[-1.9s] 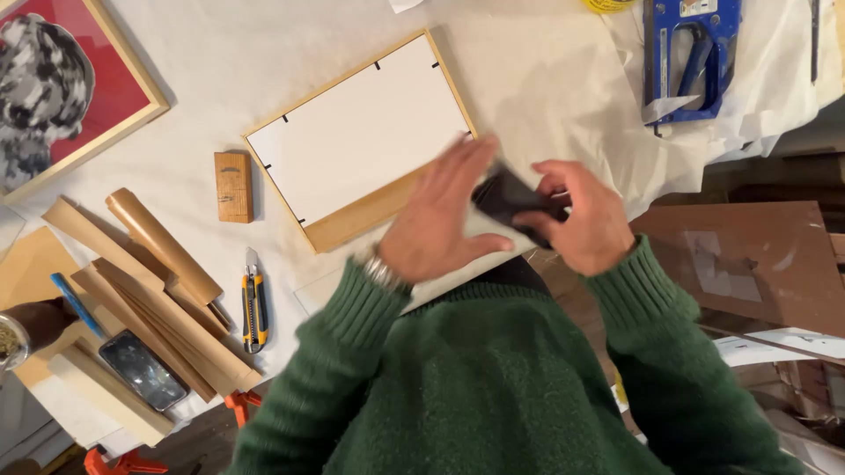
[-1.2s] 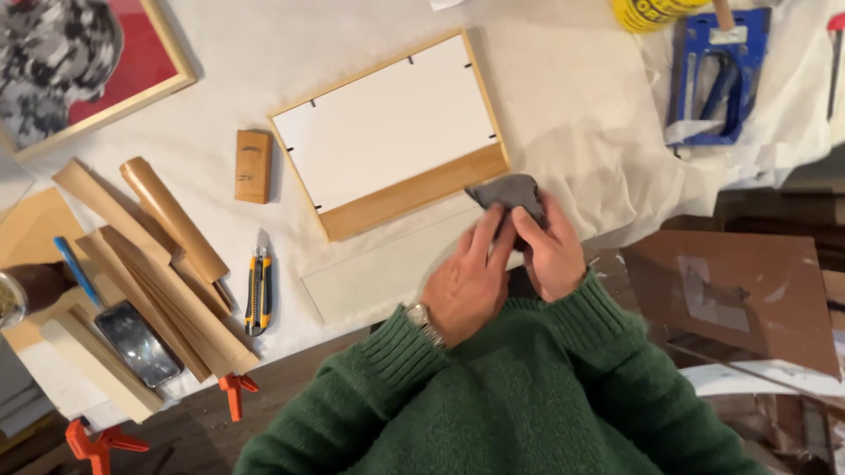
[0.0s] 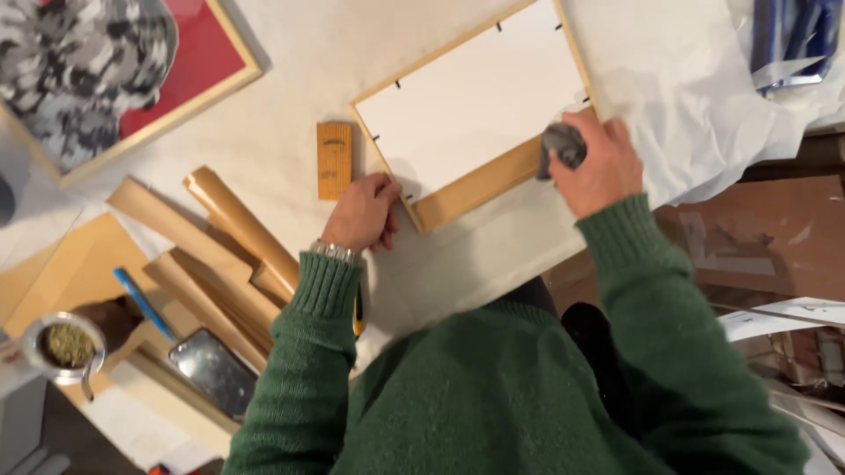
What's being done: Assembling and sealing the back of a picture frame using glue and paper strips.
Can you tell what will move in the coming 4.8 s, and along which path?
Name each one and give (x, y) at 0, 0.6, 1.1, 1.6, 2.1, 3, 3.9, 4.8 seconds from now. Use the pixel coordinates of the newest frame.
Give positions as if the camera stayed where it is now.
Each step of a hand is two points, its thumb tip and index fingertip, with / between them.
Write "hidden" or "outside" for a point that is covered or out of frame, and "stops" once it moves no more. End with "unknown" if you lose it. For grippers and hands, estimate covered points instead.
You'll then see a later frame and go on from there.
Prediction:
gray cloth: (561, 148) (588, 181) (584, 176) (590, 137) (538, 149) (568, 130) (719, 90) (713, 111)
left hand: (397, 183)/(399, 202) (416, 192)/(396, 210) (419, 193)/(403, 210) (404, 178)/(408, 191) (403, 184)/(401, 199) (397, 181)/(396, 195) (398, 193)/(400, 201) (405, 189)/(403, 198)
right hand: (554, 156)/(566, 121) (586, 190)/(579, 123) (592, 188)/(586, 119) (588, 138)/(607, 111) (524, 159)/(532, 142) (541, 156)/(543, 136) (681, 139)/(684, 132) (452, 224)/(455, 226)

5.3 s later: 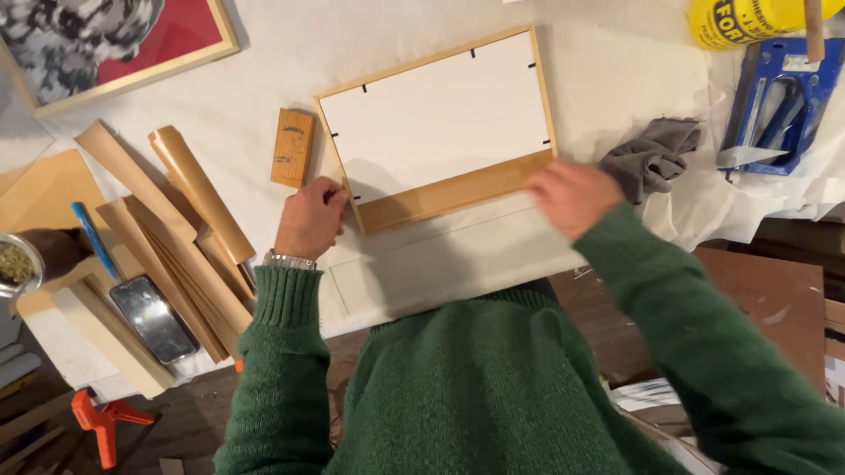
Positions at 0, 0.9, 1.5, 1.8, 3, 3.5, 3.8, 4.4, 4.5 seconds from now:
wooden picture frame with white backing: (437, 129) (453, 119) (461, 126) (455, 120) (426, 171) stops
brown paper strip: hidden hidden hidden hidden hidden (196, 325) (196, 325) (176, 315) (182, 309)
left hand: (341, 194)/(340, 202) (465, 91)/(409, 110) (504, 154)/(496, 179) (350, 148)/(351, 157) (370, 340)/(372, 350) (337, 409)/(333, 419) (327, 411)/(323, 419) (314, 397)/(306, 398) (307, 393)/(301, 395)
right hand: (536, 192)/(535, 186) (527, 168)/(514, 197) (446, 62)/(470, 79) (566, 53)/(557, 61) outside (298, 371)/(268, 343) (293, 371)/(285, 369) (222, 408)/(213, 409) (229, 402)/(215, 398)

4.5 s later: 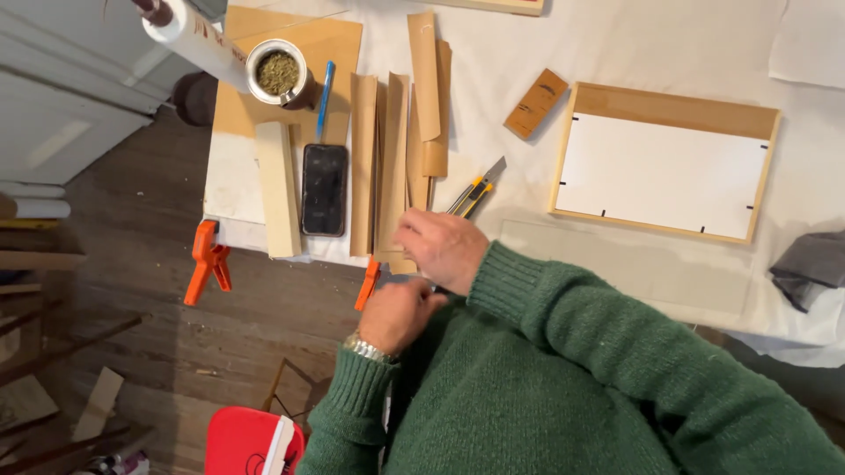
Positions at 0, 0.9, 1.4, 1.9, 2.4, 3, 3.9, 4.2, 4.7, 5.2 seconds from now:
brown paper strip: (392, 162) (394, 176) (496, 190) (611, 256) (601, 258) (601, 258) (601, 258) (601, 258) (606, 267) (612, 259)
foam brush with wooden handle: outside outside outside outside outside outside outside outside (632, 299) (668, 299)
left hand: (440, 297)/(423, 300) (353, 294)/(341, 290) (375, 238)/(361, 226) (501, 263)/(503, 247) (523, 257)/(520, 239) (573, 255)/(559, 243) (582, 264)/(566, 253) (567, 276)/(574, 272) (521, 280)/(523, 280) (523, 277)/(525, 274)
right hand: (409, 253)/(402, 242) (413, 256)/(405, 249) (572, 191)/(586, 176) (688, 277)/(697, 276) (753, 292)/(764, 288) outside outside outside (713, 281)/(725, 282) (711, 279)/(721, 283)

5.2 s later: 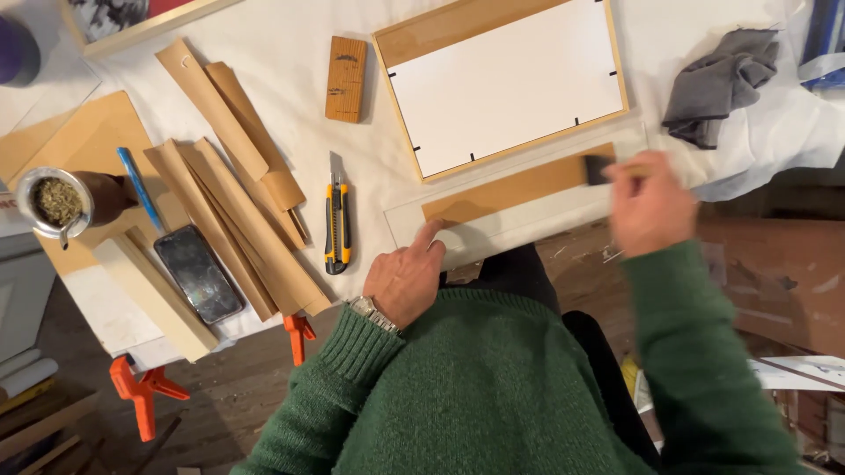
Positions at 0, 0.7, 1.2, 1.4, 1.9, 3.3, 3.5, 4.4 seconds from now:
foam brush with wooden handle: (618, 170) (654, 147) (695, 141) (522, 189) (624, 184) (470, 204) (448, 215) (545, 179)
left hand: (428, 262)/(429, 258) (424, 262)/(428, 256) (423, 266)/(426, 258) (423, 266)/(428, 251) (416, 256)/(416, 237) (406, 296)/(385, 303) stops
right hand: (616, 168)/(628, 167) (662, 154)/(666, 145) (684, 153)/(691, 142) (562, 191)/(559, 177) (633, 193)/(641, 183) (460, 231)/(470, 234) (452, 230)/(463, 221) (536, 220)/(542, 213)

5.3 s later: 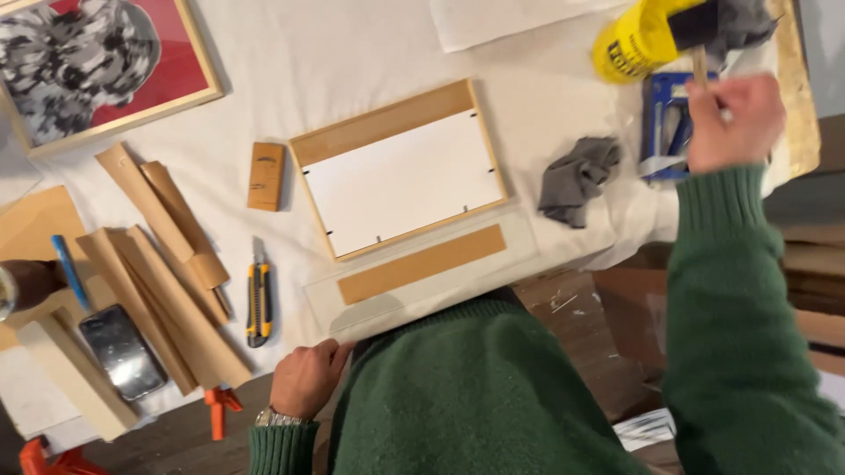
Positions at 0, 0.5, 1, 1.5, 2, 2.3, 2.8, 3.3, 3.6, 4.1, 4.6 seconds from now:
brown paper strip: (422, 264) (422, 264) (422, 264) (422, 264) (417, 281) (409, 289) (417, 230) (419, 224) stops
left hand: (349, 347)/(331, 365) (391, 346)/(375, 366) (375, 347)/(355, 362) (363, 354)/(346, 367) (364, 353)/(350, 365) (367, 343)/(343, 315) (332, 271)/(310, 258) (336, 262)/(313, 251) (337, 262)/(314, 251) (334, 271)/(300, 259) (420, 282)/(367, 245)
right hand: (698, 102)/(717, 100) (680, 116)/(679, 116) (537, 241)/(529, 240) (523, 246)/(521, 244) (507, 272)/(500, 267) (479, 269)/(478, 262) (502, 182)/(502, 179) stops

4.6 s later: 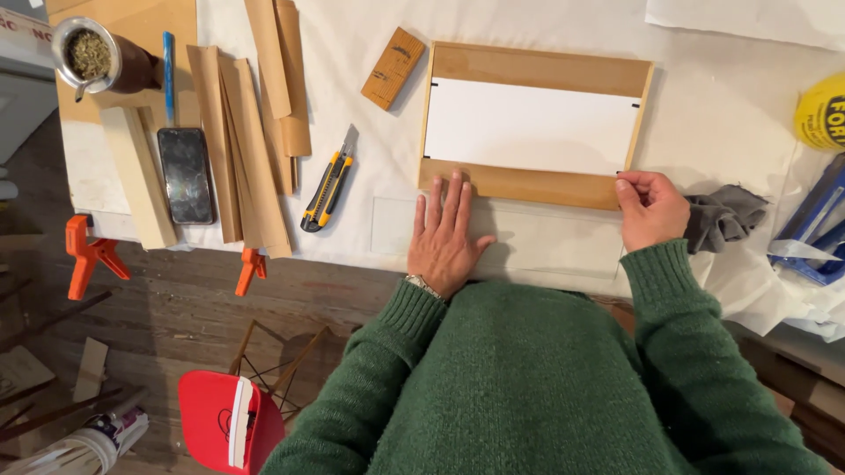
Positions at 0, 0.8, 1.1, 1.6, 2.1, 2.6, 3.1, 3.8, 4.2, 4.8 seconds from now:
left hand: (494, 240)/(463, 182) (494, 238)/(465, 181) (493, 237)/(466, 180) (493, 234)/(468, 180) (495, 230)/(468, 177) (491, 231)/(468, 176) (499, 230)/(461, 180) (566, 251)/(552, 191) stops
right hand: (621, 182)/(624, 179) (622, 182)/(626, 179) (623, 182)/(626, 180) (621, 183)/(625, 180) (620, 180)/(623, 178) (619, 178)/(621, 178) (626, 183)/(627, 179) (607, 193)/(622, 180) stops

